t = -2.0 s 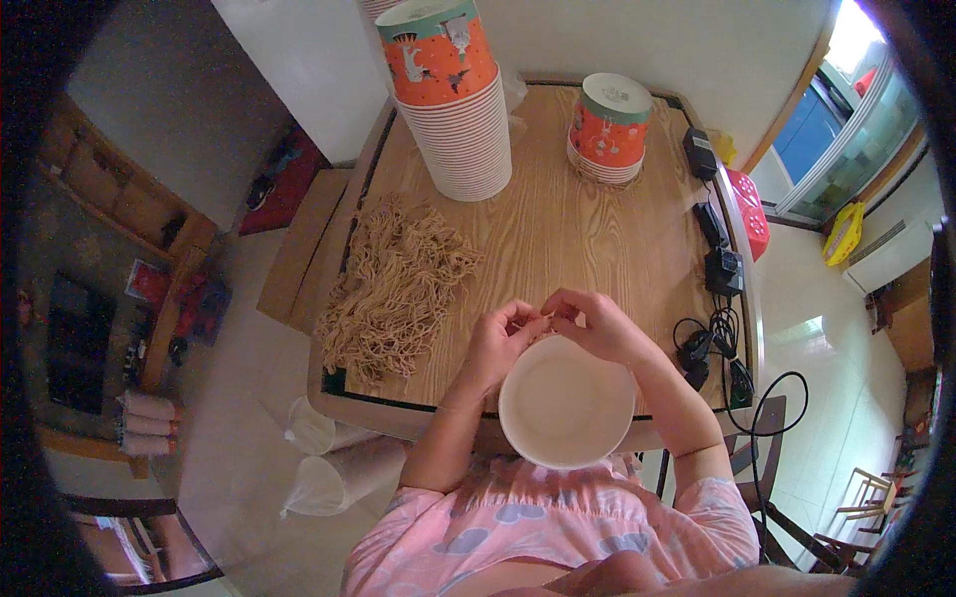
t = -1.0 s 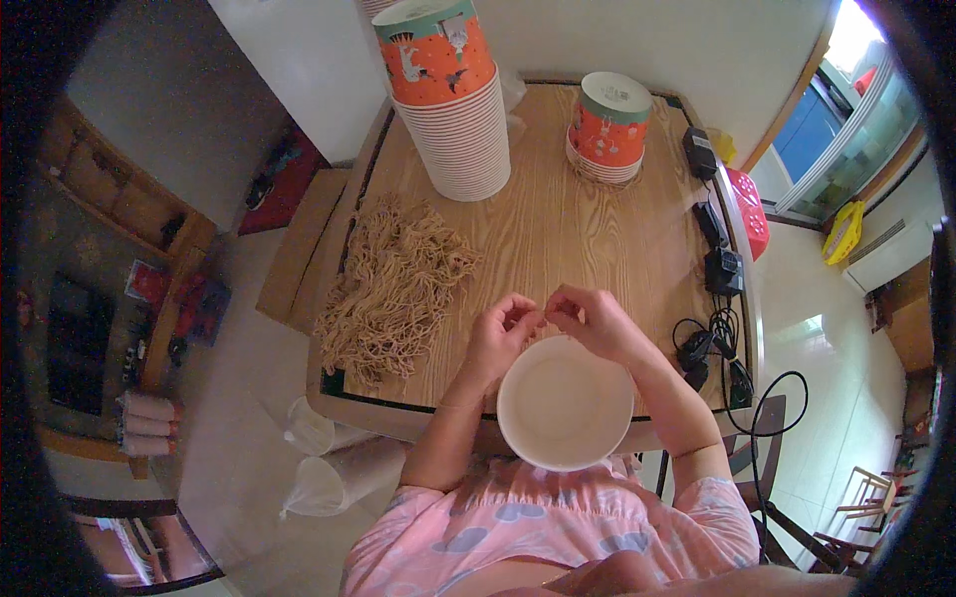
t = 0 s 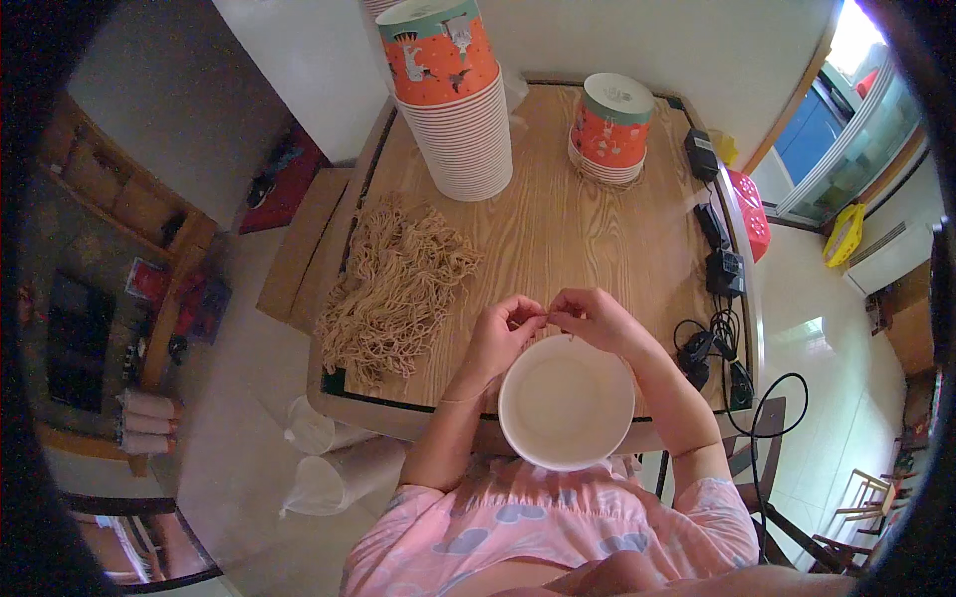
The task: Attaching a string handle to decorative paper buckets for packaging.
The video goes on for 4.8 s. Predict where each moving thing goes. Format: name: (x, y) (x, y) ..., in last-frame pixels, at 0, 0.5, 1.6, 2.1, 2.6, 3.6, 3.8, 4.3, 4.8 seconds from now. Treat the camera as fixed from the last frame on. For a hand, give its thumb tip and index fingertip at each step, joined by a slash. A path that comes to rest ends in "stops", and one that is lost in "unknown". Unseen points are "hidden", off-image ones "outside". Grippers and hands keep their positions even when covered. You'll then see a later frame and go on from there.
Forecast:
tan twine string: (547, 319) (549, 321) (564, 348) (564, 387) (563, 389) (564, 392) (565, 391) (567, 389) (572, 395)
left hand: (543, 318)/(541, 313) (541, 317)/(540, 313) (552, 340)/(553, 338) (553, 381)/(550, 376) (557, 374)/(552, 369) (558, 376)/(557, 371) (560, 375)/(557, 372) (558, 378)/(559, 369) (559, 393)/(563, 386)
right hand: (552, 319)/(554, 319) (557, 321)/(558, 322) (568, 351)/(570, 346) (573, 399)/(573, 388) (567, 404)/(565, 393) (572, 408)/(569, 397) (571, 407)/(572, 399) stops

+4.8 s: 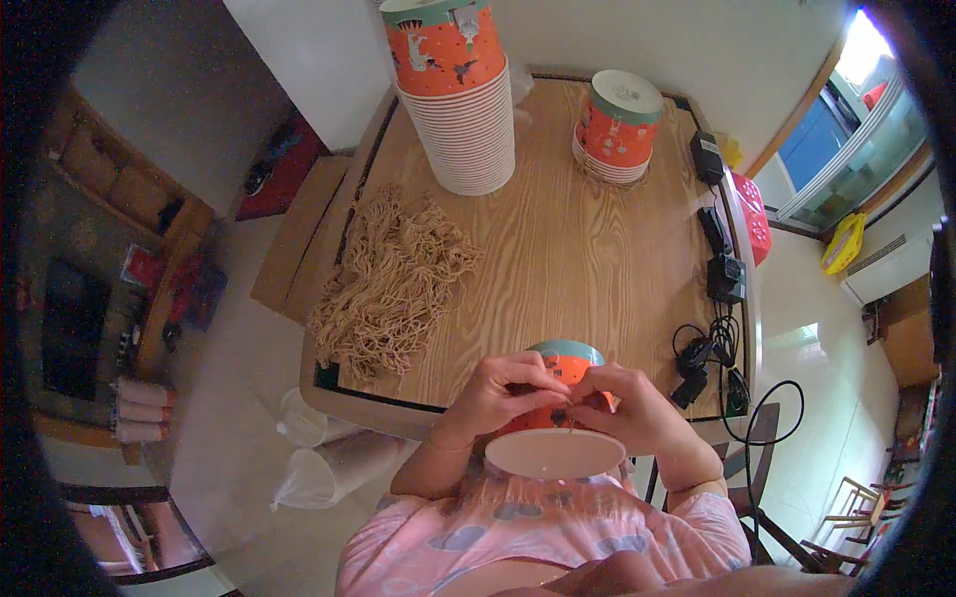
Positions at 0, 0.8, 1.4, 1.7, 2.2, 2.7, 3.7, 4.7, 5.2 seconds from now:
orange paper bucket with white interior: (557, 413) (560, 414) (558, 413) (559, 411) (556, 411) (559, 411) (571, 395) (567, 331) (569, 331)
tan twine string: (571, 400) (569, 401) (576, 404) (575, 402) (573, 401) (576, 397) (573, 354) (518, 339) (585, 340)
left hand: (557, 398)/(562, 391) (559, 391)/(553, 386) (564, 405)/(572, 396) (560, 407)/(571, 398) (562, 396)/(570, 375) (564, 392)/(567, 382) (557, 369)/(555, 362) (426, 353)/(427, 350) (529, 374)/(528, 368)
right hand: (572, 417)/(576, 407) (579, 424)/(581, 410) (581, 419)/(581, 406) (580, 415)/(580, 402) (579, 410)/(578, 394) (580, 416)/(577, 405) (591, 350)/(598, 337) (632, 328)/(633, 313) (551, 396)/(550, 371)

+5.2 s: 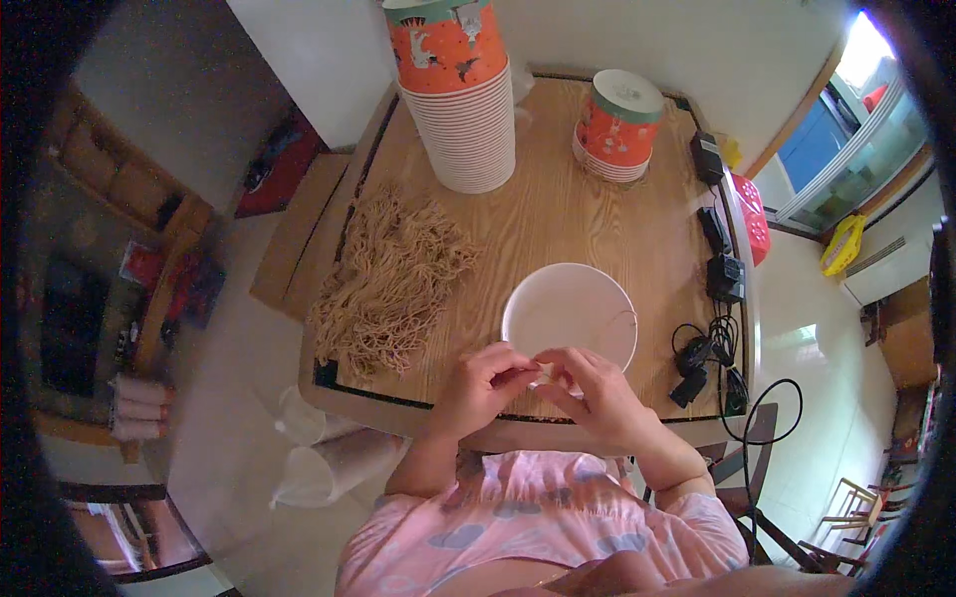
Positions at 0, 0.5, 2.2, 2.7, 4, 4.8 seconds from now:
orange paper bucket with white interior: (569, 328) (569, 328) (569, 328) (569, 328) (572, 329) (558, 368)
tan twine string: (586, 337) (576, 349) (556, 363) (589, 340) (595, 330) (581, 369)
left hand: (529, 372)/(528, 366) (538, 370)/(537, 366) (538, 363)/(535, 360) (537, 363)/(533, 362) (516, 311)/(503, 294) (525, 314)/(517, 311)
right hand: (552, 393)/(551, 368) (564, 389)/(559, 378) (552, 371)/(552, 359) (555, 368)/(557, 363) (558, 360)/(562, 354) (585, 339)/(592, 335)

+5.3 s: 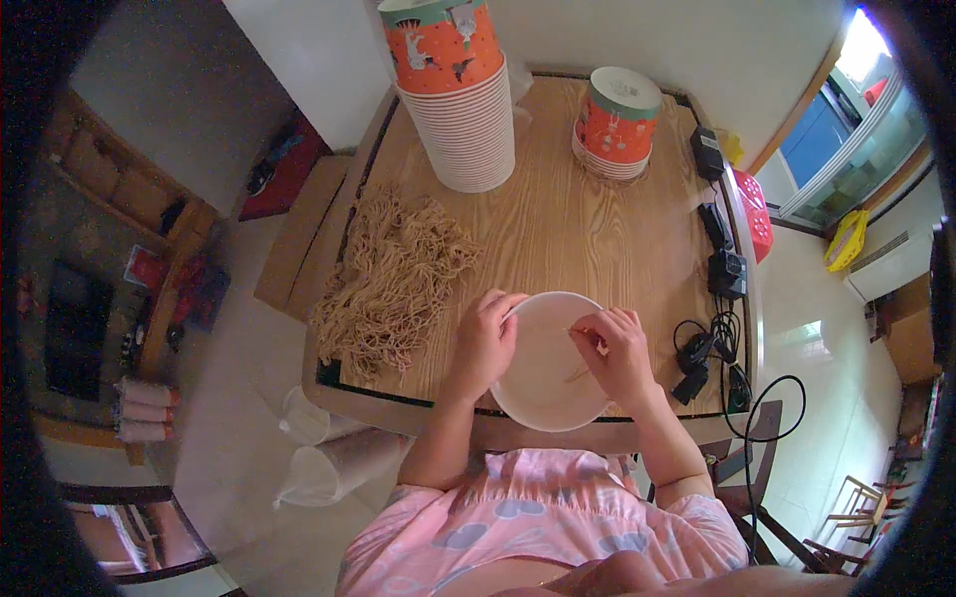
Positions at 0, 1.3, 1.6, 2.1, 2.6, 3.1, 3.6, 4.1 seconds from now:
orange paper bucket with white interior: (553, 361) (551, 359) (553, 358) (551, 356) (554, 358) (571, 331) (575, 303) (579, 306)
tan twine string: (577, 370) (572, 373) (572, 372) (570, 372) (572, 372) (554, 333) (549, 309) (557, 332)
left hand: (518, 313)/(517, 303) (520, 313)/(525, 301) (504, 324)/(497, 324) (503, 320)/(502, 311) (506, 321)/(499, 323) (514, 310)/(505, 312) (514, 291)/(509, 290) (515, 295)/(511, 293)
right hand: (578, 334)/(583, 331) (575, 333)/(580, 329) (575, 331)/(582, 328) (576, 332)/(581, 328) (576, 326)/(580, 323) (545, 291)/(549, 289) (524, 277)/(525, 283) (523, 287)/(522, 293)

